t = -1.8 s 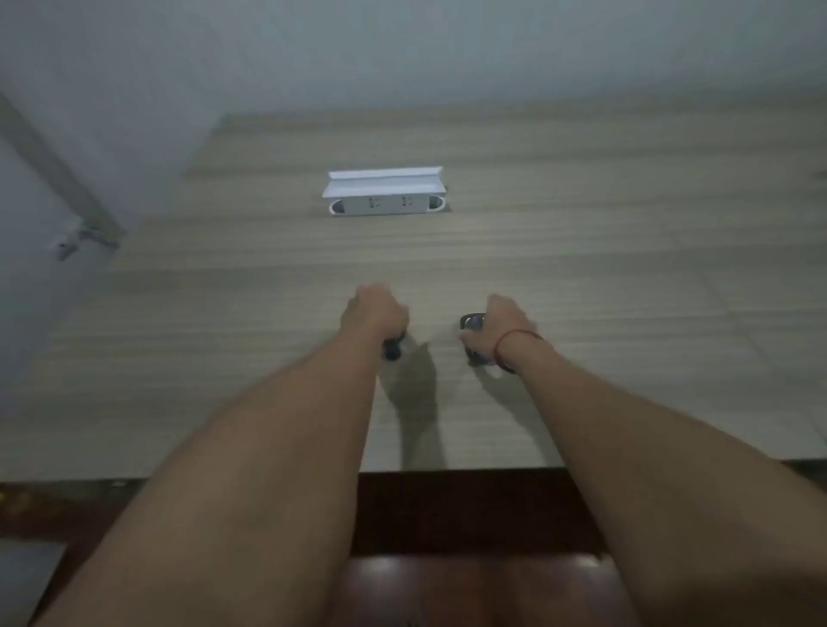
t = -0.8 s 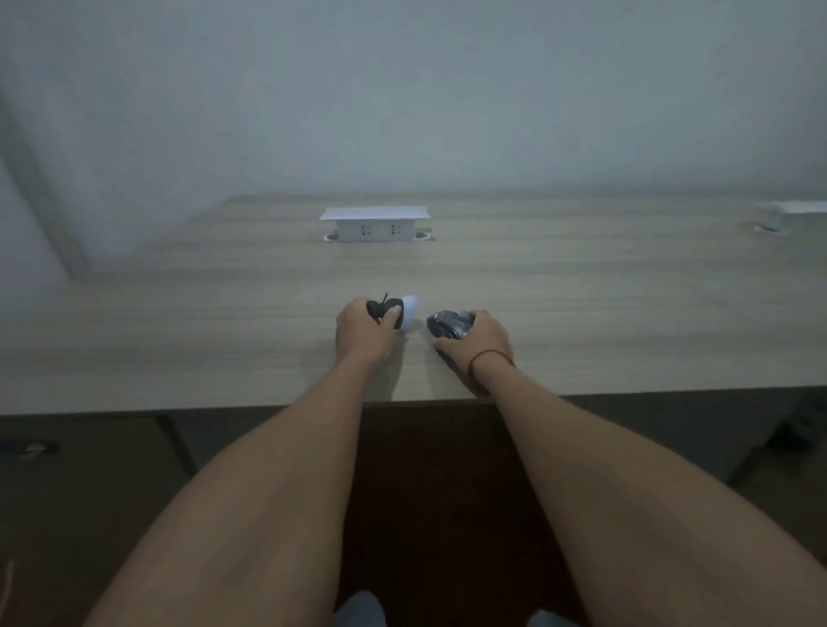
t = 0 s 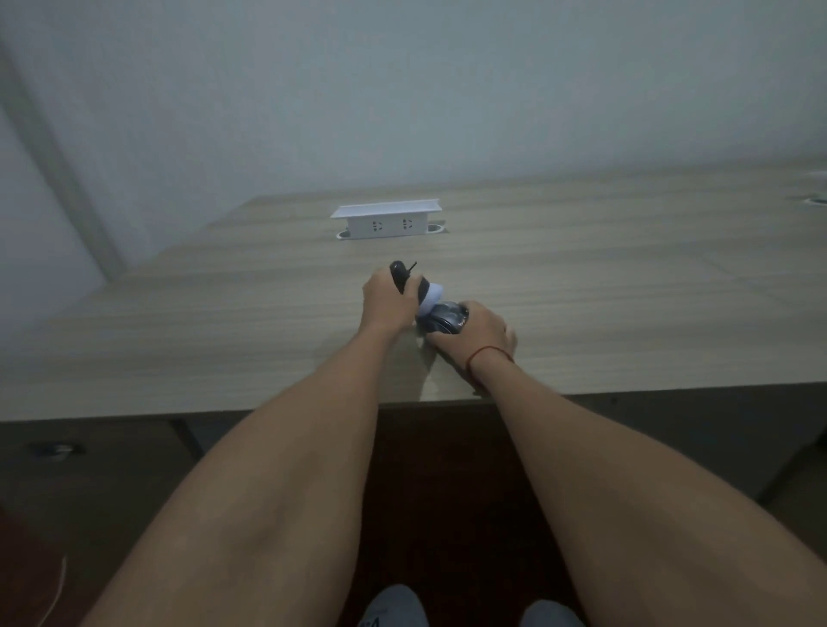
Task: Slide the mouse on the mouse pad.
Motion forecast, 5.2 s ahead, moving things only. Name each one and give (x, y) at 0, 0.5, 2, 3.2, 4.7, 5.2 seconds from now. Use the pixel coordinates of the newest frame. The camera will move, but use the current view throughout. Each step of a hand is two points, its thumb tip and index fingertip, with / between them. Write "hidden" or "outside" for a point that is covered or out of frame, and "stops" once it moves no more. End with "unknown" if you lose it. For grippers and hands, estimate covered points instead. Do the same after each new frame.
black brush with white bristles: (419, 287) (404, 303) (441, 297) (422, 315) (425, 314) (407, 306)
left hand: (415, 275)/(403, 283) (404, 295)/(392, 298) (441, 277)/(429, 290) (416, 299)/(411, 310) (422, 299)/(408, 305) (402, 289)/(389, 294)
right hand: (427, 331)/(452, 311) (426, 329)/(455, 310) (431, 327)/(450, 321) (461, 302)/(468, 308) (460, 304)/(464, 310) (456, 307)/(461, 306)

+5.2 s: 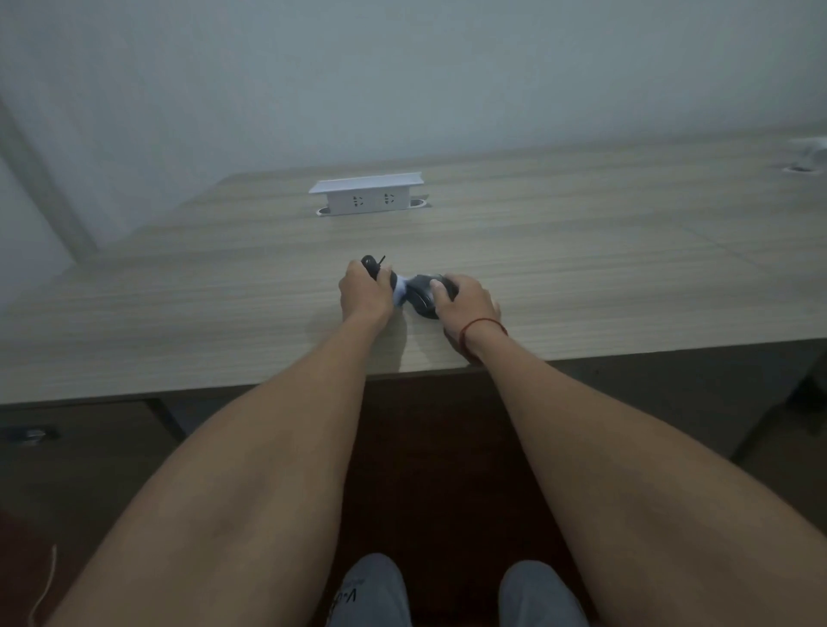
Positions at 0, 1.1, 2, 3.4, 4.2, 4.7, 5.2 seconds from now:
black brush with white bristles: (388, 279) (386, 269) (390, 271) (398, 273) (390, 275) (403, 267) (395, 270)
left hand: (382, 261)/(369, 267) (383, 254)/(368, 258) (387, 255)/(370, 261) (401, 259)/(384, 263) (391, 259)/(374, 264) (401, 252)/(385, 258) (395, 257)/(383, 263)
right hand: (437, 279)/(442, 278) (419, 308)/(442, 272) (427, 276)/(451, 269) (401, 301)/(447, 269) stops

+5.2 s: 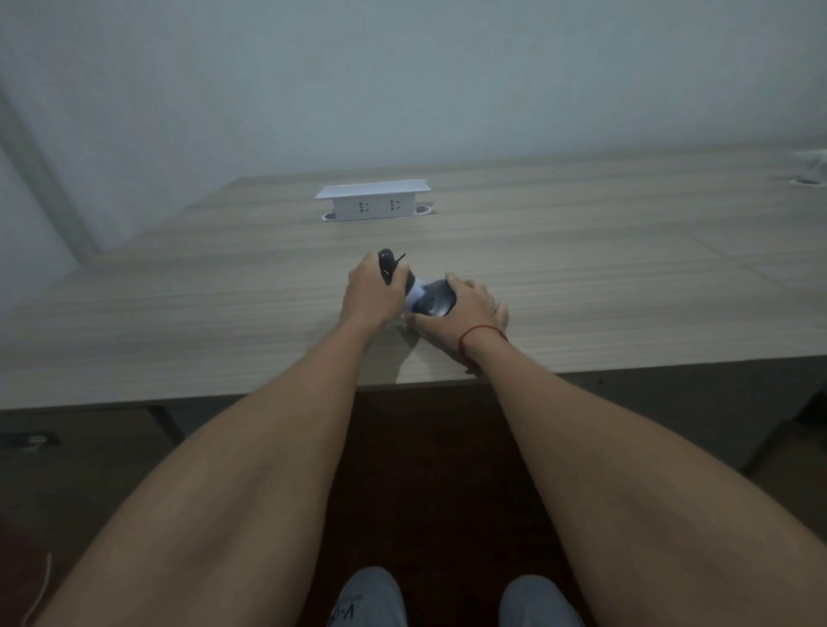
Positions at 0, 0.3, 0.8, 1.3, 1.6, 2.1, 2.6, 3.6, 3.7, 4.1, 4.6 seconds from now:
black brush with white bristles: (403, 278) (408, 282) (403, 283) (399, 287) (399, 285) (399, 283) (394, 294) (405, 298) (405, 294) (401, 304) (405, 294)
left hand: (404, 265)/(391, 271) (408, 266)/(397, 272) (405, 268)/(390, 272) (398, 268)/(385, 276) (401, 266)/(384, 274) (401, 267)/(384, 272) (396, 280)/(383, 289) (407, 283)/(401, 291) (405, 278)/(397, 285) (405, 291)/(400, 300) (403, 282)/(397, 290)
right hand: (404, 312)/(448, 272) (413, 313)/(453, 275) (420, 316)/(448, 279) (419, 314)/(443, 280) (420, 315)/(443, 280) (420, 314)/(442, 281) (439, 282)/(443, 297) (434, 286)/(447, 279) (432, 288)/(445, 278) (435, 285)/(448, 277) (438, 286)/(451, 283)

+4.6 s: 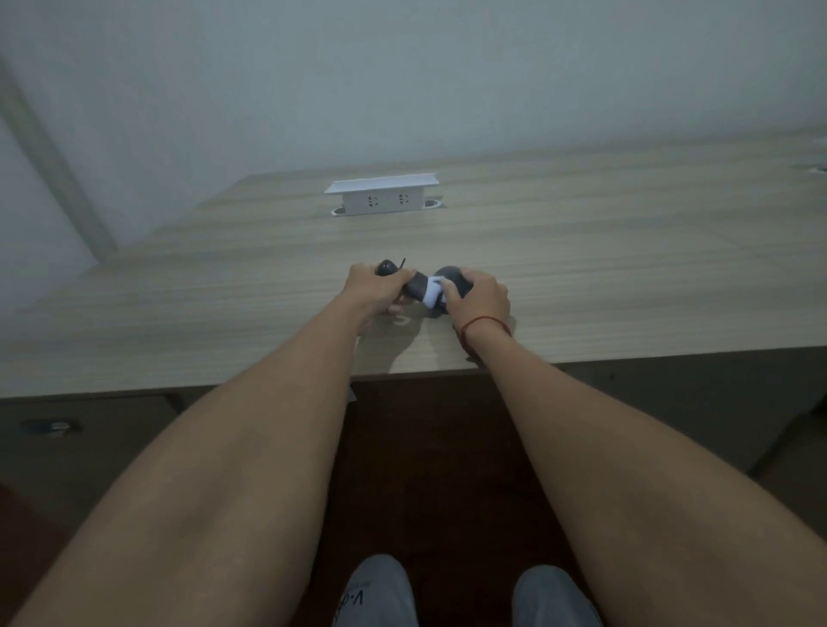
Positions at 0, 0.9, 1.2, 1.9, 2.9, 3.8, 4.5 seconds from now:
black brush with white bristles: (413, 284) (427, 284) (411, 291) (404, 270) (407, 266) (406, 273) (414, 258)
left hand: (411, 273)/(406, 281) (427, 268)/(415, 278) (417, 269)/(396, 272) (404, 252)/(385, 261) (414, 247)/(401, 258) (411, 251)/(398, 258) (417, 246)/(401, 253)
right hand: (446, 276)/(459, 274) (458, 281)/(466, 274) (457, 278)/(471, 271) (419, 304)/(450, 273) (439, 295)/(460, 265) (420, 287)/(450, 276) (415, 306)/(469, 256)

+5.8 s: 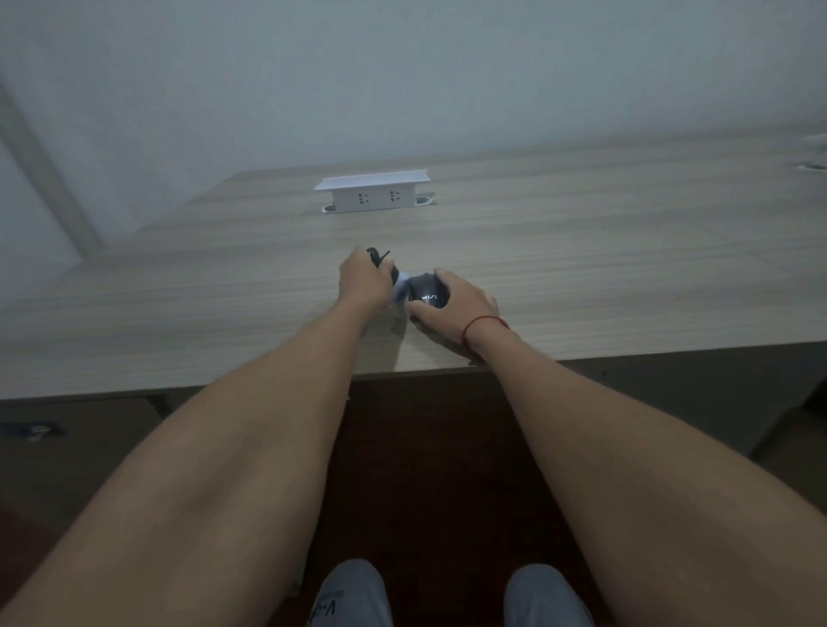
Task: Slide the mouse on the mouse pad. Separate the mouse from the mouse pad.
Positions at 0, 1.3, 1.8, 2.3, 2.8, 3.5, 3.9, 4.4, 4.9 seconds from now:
black computer mouse: (428, 291) (432, 288) (430, 289) (435, 284) (435, 284) (443, 284) (444, 286) (448, 275) (461, 264)
black brush with white bristles: (390, 274) (394, 292) (397, 295) (398, 289) (391, 272) (397, 283) (384, 290) (392, 280) (391, 270)
left hand: (388, 257)/(372, 263) (400, 269)/(388, 278) (396, 269)/(384, 285) (404, 271)/(388, 280) (389, 251)/(379, 266) (401, 266)/(386, 279) (381, 283)/(361, 290) (399, 283)/(382, 294) (400, 269)/(379, 280)
right hand: (409, 299)/(431, 275) (433, 276)/(445, 272) (444, 275)/(446, 272) (419, 297)/(454, 265) (418, 303)/(460, 260) (413, 299)/(467, 274) (417, 304)/(492, 256) (440, 283)/(457, 266) (452, 270)/(472, 252)

